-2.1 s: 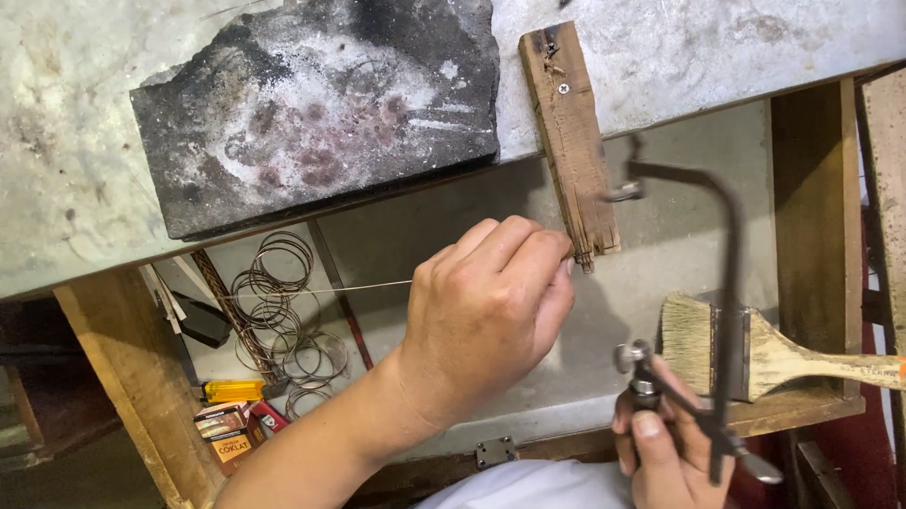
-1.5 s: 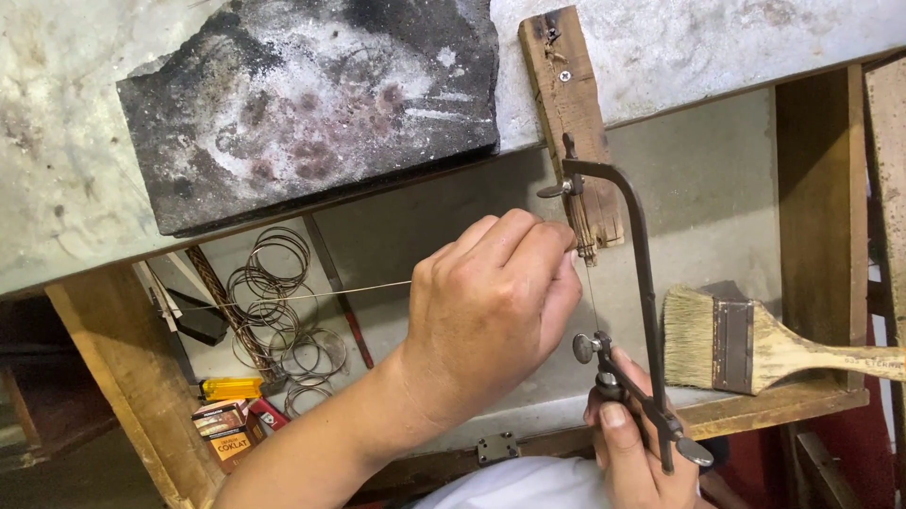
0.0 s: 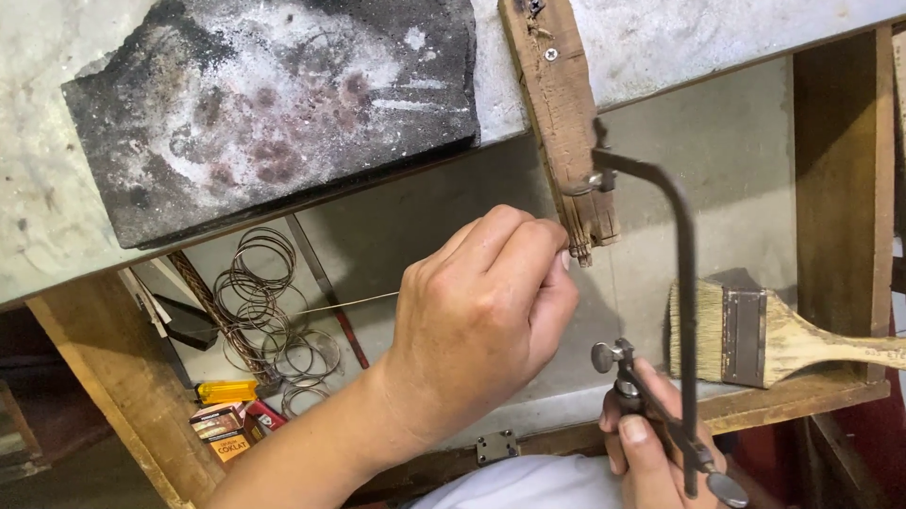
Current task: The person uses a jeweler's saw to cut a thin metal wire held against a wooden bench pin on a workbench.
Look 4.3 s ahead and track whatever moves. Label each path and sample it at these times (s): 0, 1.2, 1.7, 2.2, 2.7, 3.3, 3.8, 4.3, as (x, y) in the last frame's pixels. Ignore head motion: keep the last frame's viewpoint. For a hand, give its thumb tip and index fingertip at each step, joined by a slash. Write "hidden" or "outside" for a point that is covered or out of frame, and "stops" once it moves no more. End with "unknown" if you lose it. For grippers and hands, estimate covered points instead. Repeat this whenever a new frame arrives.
jeweler's saw: (684, 325) (678, 324) (662, 319) (700, 323) (853, 333) (852, 332) (882, 292) (777, 304)
long thin metal wire: (389, 294) (375, 300) (376, 296) (377, 296) (354, 310) (353, 346) (392, 300) (354, 332)
left hand: (538, 250)/(548, 254) (530, 256)/(544, 259) (540, 249)/(546, 252) (534, 249)/(544, 256) (516, 258)/(536, 256) (523, 301)/(533, 285) (543, 268)/(570, 251) (555, 256)/(557, 257)
right hand: (633, 425)/(644, 362) (627, 426)/(634, 362) (621, 422)/(626, 356) (634, 431)/(644, 363) (694, 409)/(718, 348) (800, 395)/(830, 318) (731, 395)/(742, 336) (650, 406)/(702, 354)

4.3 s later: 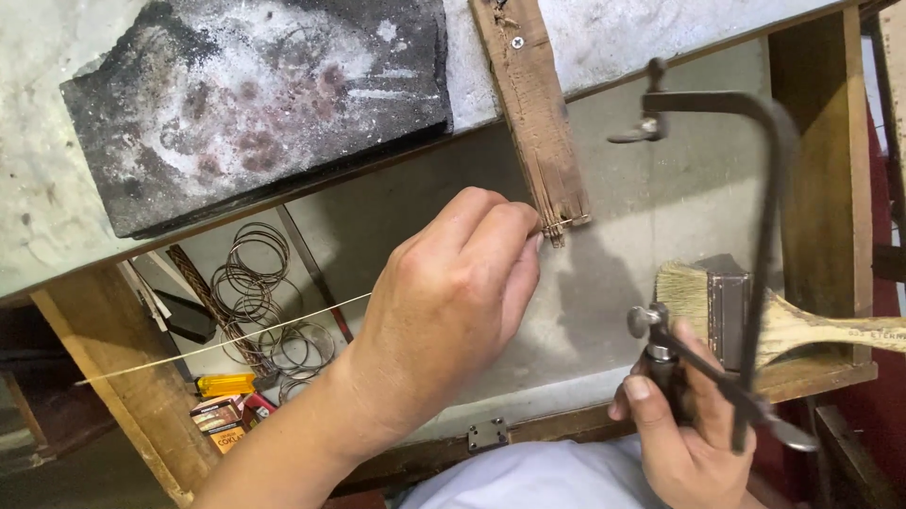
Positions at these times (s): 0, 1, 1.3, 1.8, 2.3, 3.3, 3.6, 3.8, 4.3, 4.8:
jeweler's saw: (755, 283) (651, 284) (630, 284) (625, 285) (655, 281) (655, 280) (656, 279) (661, 279) (673, 273) (669, 275)
right hand: (635, 388)/(683, 333) (603, 382)/(620, 324) (599, 376)/(615, 322) (600, 375)/(618, 321) (617, 376)/(626, 322) (618, 376)/(626, 318) (616, 377)/(627, 318) stops

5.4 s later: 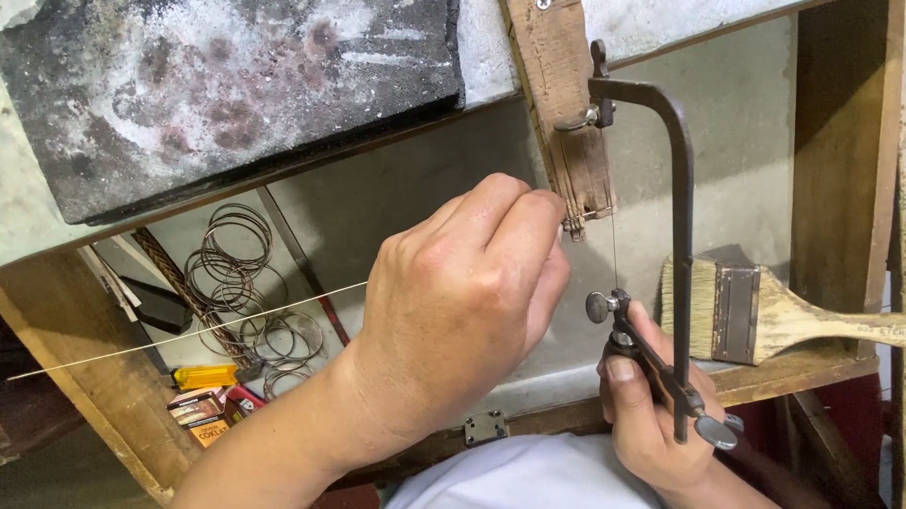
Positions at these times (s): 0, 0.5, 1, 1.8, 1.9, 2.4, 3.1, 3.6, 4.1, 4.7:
jeweler's saw: (681, 269) (675, 268) (696, 245) (683, 266) (683, 251) (681, 196) (807, 261) (682, 269) (678, 271) (657, 271)
long thin metal wire: (311, 298) (310, 297) (307, 299) (297, 303) (294, 304) (287, 309) (295, 309) (295, 306) (299, 305) (325, 283)
left hand: (531, 233)/(535, 240) (534, 231)/(532, 243) (529, 229)/(533, 239) (533, 231)/(520, 253) (542, 243)/(525, 251) (538, 233)/(524, 250) (526, 227)/(522, 254) (530, 225)/(525, 252) (529, 232)/(533, 239) (572, 212)/(526, 236)
right hand: (624, 364)/(640, 308) (621, 361)/(636, 309) (617, 360)/(634, 300) (616, 373)/(633, 312) (620, 360)/(632, 296) (621, 325)/(638, 255) (663, 386)/(694, 323) (622, 379)/(633, 315) (620, 379)/(630, 317) (614, 371)/(631, 311)

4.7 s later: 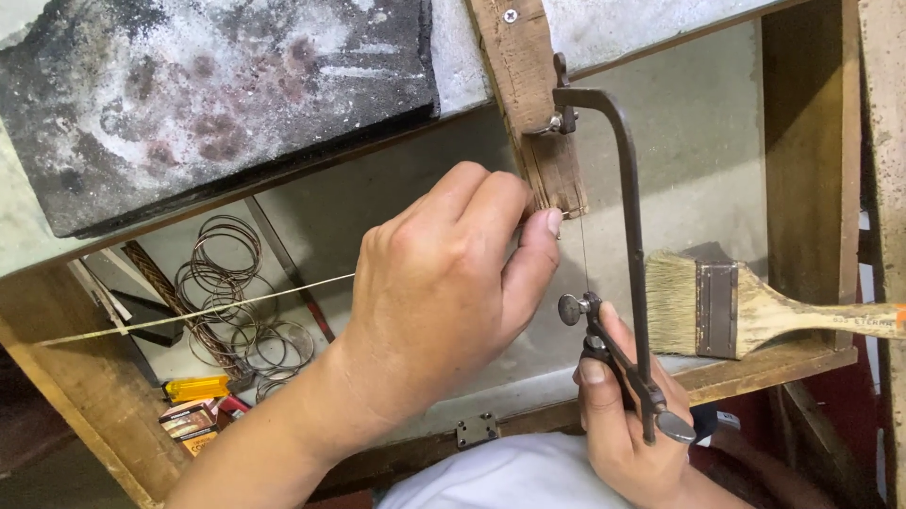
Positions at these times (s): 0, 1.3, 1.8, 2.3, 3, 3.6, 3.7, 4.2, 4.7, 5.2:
jeweler's saw: (636, 269) (638, 267) (623, 271) (609, 271) (609, 271) (614, 271) (615, 272) (619, 261) (616, 229) (619, 215)
long thin metal wire: (309, 286) (322, 276) (319, 274) (331, 271) (335, 272) (335, 271) (336, 272) (337, 276) (334, 280) (333, 285)
left hand: (545, 212)/(502, 235) (541, 209)/(512, 222) (541, 211)/(518, 227) stops
right hand: (598, 367)/(612, 308) (604, 361)/(618, 305) (600, 367)/(620, 310) (597, 363)/(614, 312) (598, 362)/(613, 311) (598, 362)/(617, 312) (599, 361)/(618, 311) (601, 357)/(615, 304) (600, 338)/(613, 275) (599, 343)/(608, 270)

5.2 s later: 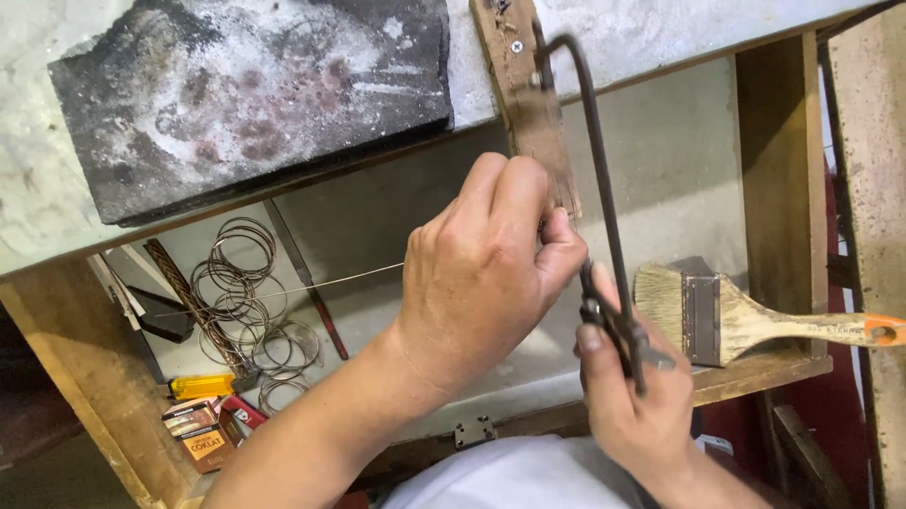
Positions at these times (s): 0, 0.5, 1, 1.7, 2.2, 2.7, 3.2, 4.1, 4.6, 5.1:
jeweler's saw: (609, 223) (617, 251) (590, 206) (625, 245) (621, 198) (631, 247) (625, 243) (748, 254) (802, 264) (871, 272)
long thin metal wire: (354, 274) (363, 271) (359, 271) (349, 273) (349, 276) (347, 277) (355, 275) (364, 282) (354, 321) (391, 316)
left hand: (541, 213)/(523, 221) (557, 214)/(569, 219) (570, 219)/(557, 222) (562, 220)/(564, 220) (567, 222)/(570, 219) (558, 220)/(578, 210) (537, 220)/(543, 212) (565, 232)/(591, 204) (484, 258)/(500, 236) (541, 260)/(521, 255)
right hand: (591, 339)/(599, 274) (598, 353)/(612, 296) (595, 314)/(598, 252) (598, 345)/(599, 282) (594, 310)/(597, 250) (600, 352)/(604, 290) (600, 353)/(604, 290) (652, 354)/(675, 301) (681, 353)/(713, 304) (729, 340)/(765, 289)

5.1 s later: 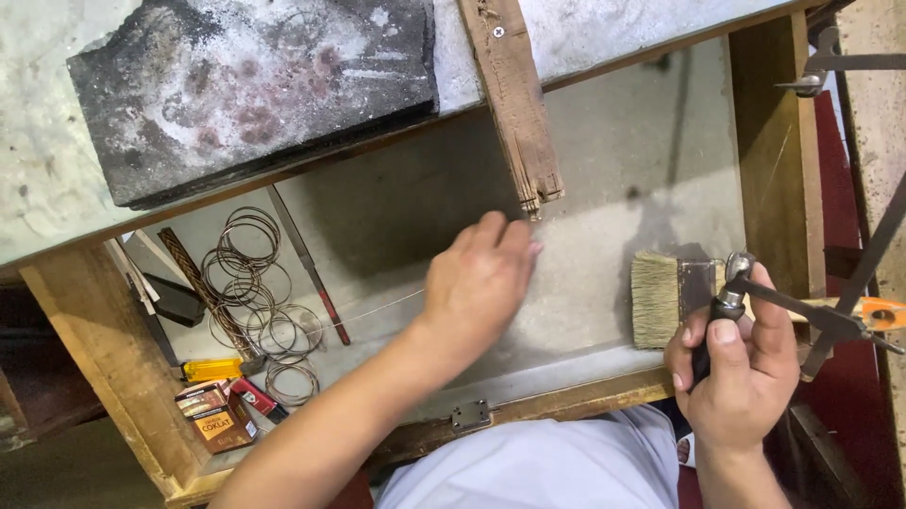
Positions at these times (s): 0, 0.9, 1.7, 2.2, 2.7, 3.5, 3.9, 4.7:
long thin metal wire: (389, 303) hidden (542, 295) (540, 291) (418, 356) hidden hidden hidden
left hand: (536, 249)/(516, 244) (602, 308)/(604, 329) (551, 314)/(544, 346) (543, 305)/(554, 337) (524, 245)/(534, 267) (494, 220)/(509, 211) (483, 250)/(502, 242) (505, 231)/(521, 228)

